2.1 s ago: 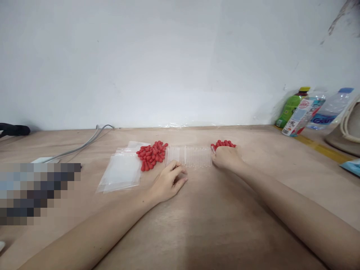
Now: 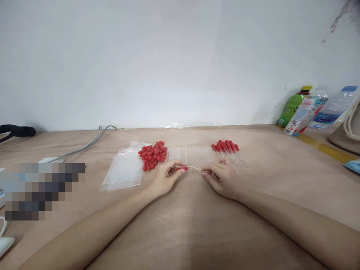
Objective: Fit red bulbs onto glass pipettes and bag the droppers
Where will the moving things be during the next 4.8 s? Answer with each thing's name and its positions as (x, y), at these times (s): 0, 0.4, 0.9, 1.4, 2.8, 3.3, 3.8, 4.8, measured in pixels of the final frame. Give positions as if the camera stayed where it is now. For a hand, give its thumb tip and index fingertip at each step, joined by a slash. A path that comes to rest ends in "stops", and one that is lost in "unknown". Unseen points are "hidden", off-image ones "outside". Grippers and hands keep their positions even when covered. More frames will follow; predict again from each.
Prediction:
red rubber bulb: (183, 169) (184, 171) (185, 175) (185, 173) (186, 175) (222, 138) (234, 147) (237, 147)
glass pipette: (198, 170) (197, 173) (197, 176) (196, 173) (193, 175) (230, 146) (239, 154) hidden
left hand: (185, 170)/(185, 165) (188, 174)/(189, 171) (188, 177)/(190, 178) (190, 176)/(191, 174) (189, 176)/(193, 175) (185, 177)/(189, 172) (185, 177)/(189, 176) (185, 177)/(189, 176)
right hand: (206, 174)/(203, 173) (204, 178)/(203, 178) (204, 176)/(201, 179) (201, 172)/(201, 175) (198, 175)/(193, 177) (230, 144)/(229, 146) (237, 151)/(234, 148) (217, 155)/(220, 161)

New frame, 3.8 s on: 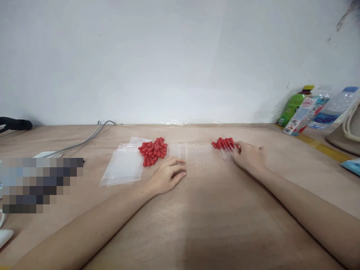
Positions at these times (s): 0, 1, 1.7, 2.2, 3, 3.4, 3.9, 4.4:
red rubber bulb: hidden hidden hidden hidden (186, 164) (184, 165) (185, 169) (187, 173)
glass pipette: hidden (213, 153) (199, 166) (198, 171) (199, 166) (196, 165) (195, 169) (195, 173)
left hand: (185, 173)/(189, 172) (185, 173)/(189, 172) (176, 158)/(177, 156) (169, 143)/(164, 143) (182, 168)/(188, 168) (186, 168)/(180, 170) (187, 171)/(191, 168) (190, 175)/(193, 172)
right hand: (237, 149)/(234, 146) (216, 152)/(219, 158) (207, 166)/(210, 168) (200, 174)/(199, 171) (204, 169)/(202, 168) (203, 169)/(198, 166) (201, 171)/(195, 170) (202, 172)/(197, 173)

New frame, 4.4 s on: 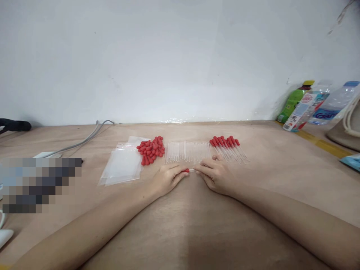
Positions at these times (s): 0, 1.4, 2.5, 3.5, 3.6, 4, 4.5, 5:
red rubber bulb: (186, 171) (180, 174) (219, 130) hidden hidden hidden hidden hidden
glass pipette: (193, 171) (191, 173) (226, 140) hidden hidden hidden hidden hidden
glass pipette: hidden hidden hidden (208, 151) (208, 152) (206, 147) (203, 164) (203, 164)
left hand: (188, 173)/(192, 170) (187, 177)/(192, 162) (181, 172)/(185, 164) (182, 171)/(185, 171) (182, 172)/(185, 171) (182, 171)/(185, 171) (167, 146)/(165, 147) (162, 140)/(159, 140)
right hand: (200, 170)/(195, 171) (198, 172)/(201, 177) (224, 144)/(223, 144) (212, 147)/(215, 154) (211, 148)/(214, 154) (208, 147)/(211, 152) (205, 168)/(203, 165) (205, 168)/(203, 166)

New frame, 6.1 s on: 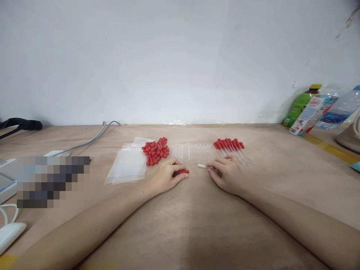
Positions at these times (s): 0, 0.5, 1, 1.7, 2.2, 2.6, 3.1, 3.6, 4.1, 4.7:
red rubber bulb: (184, 172) (185, 168) (187, 171) (189, 171) (188, 175) (189, 176) (188, 175) (188, 175) (233, 134) hidden
glass pipette: (206, 167) (200, 170) (198, 173) (199, 171) (199, 175) (198, 176) (196, 175) (199, 176) (240, 144) hidden
left hand: (187, 174)/(188, 171) (188, 169)/(189, 170) (190, 173)/(192, 173) (191, 174)/(195, 168) (191, 178)/(194, 176) (193, 180)/(194, 177) (193, 178)/(194, 176) (190, 179)/(190, 175) (187, 177)/(189, 175) (188, 176)/(189, 174)
right hand: (211, 168)/(207, 168) (206, 173)/(201, 172) (206, 174)/(199, 174) (207, 172)/(202, 169) (206, 175)/(204, 177) (203, 177)/(203, 181) (199, 175)/(196, 180) (205, 176)/(205, 178) (237, 144)/(236, 143) (223, 150)/(224, 153)

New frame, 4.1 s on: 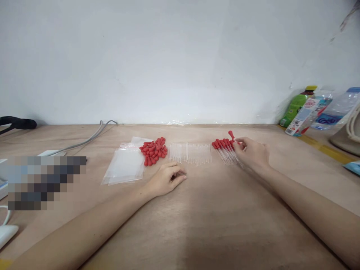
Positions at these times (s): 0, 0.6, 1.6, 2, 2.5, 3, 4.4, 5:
glass pipette: hidden hidden (208, 167) (200, 171) (204, 170) (204, 170) (200, 173) (199, 174)
left hand: (185, 177)/(187, 175) (186, 176)/(187, 175) (183, 170)/(182, 168) (169, 147)/(164, 149) (168, 144)/(165, 148) (186, 176)/(188, 171) (191, 175)/(194, 175) (191, 176)/(195, 175)
right hand: (235, 144)/(234, 143) (221, 150)/(222, 153) (213, 166)/(216, 169) (210, 172)/(209, 172) (206, 170)/(205, 170) (207, 170)/(206, 172) (206, 172)/(203, 174) (206, 174)/(203, 178)

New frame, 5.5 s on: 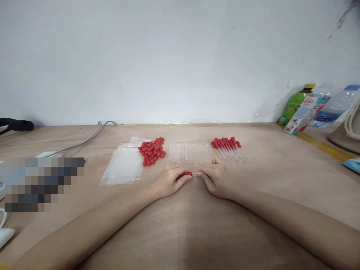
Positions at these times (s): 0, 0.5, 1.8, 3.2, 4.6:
glass pipette: hidden hidden (206, 153) (212, 161) (200, 171)
left hand: (191, 176)/(193, 175) (188, 174)/(192, 171) (185, 172)/(186, 173) (164, 151)/(166, 150) (188, 169)/(190, 169)
right hand: (200, 173)/(200, 178) (198, 173)/(195, 178) (208, 149)/(212, 155) (215, 161)/(217, 163) (206, 175)/(201, 174)

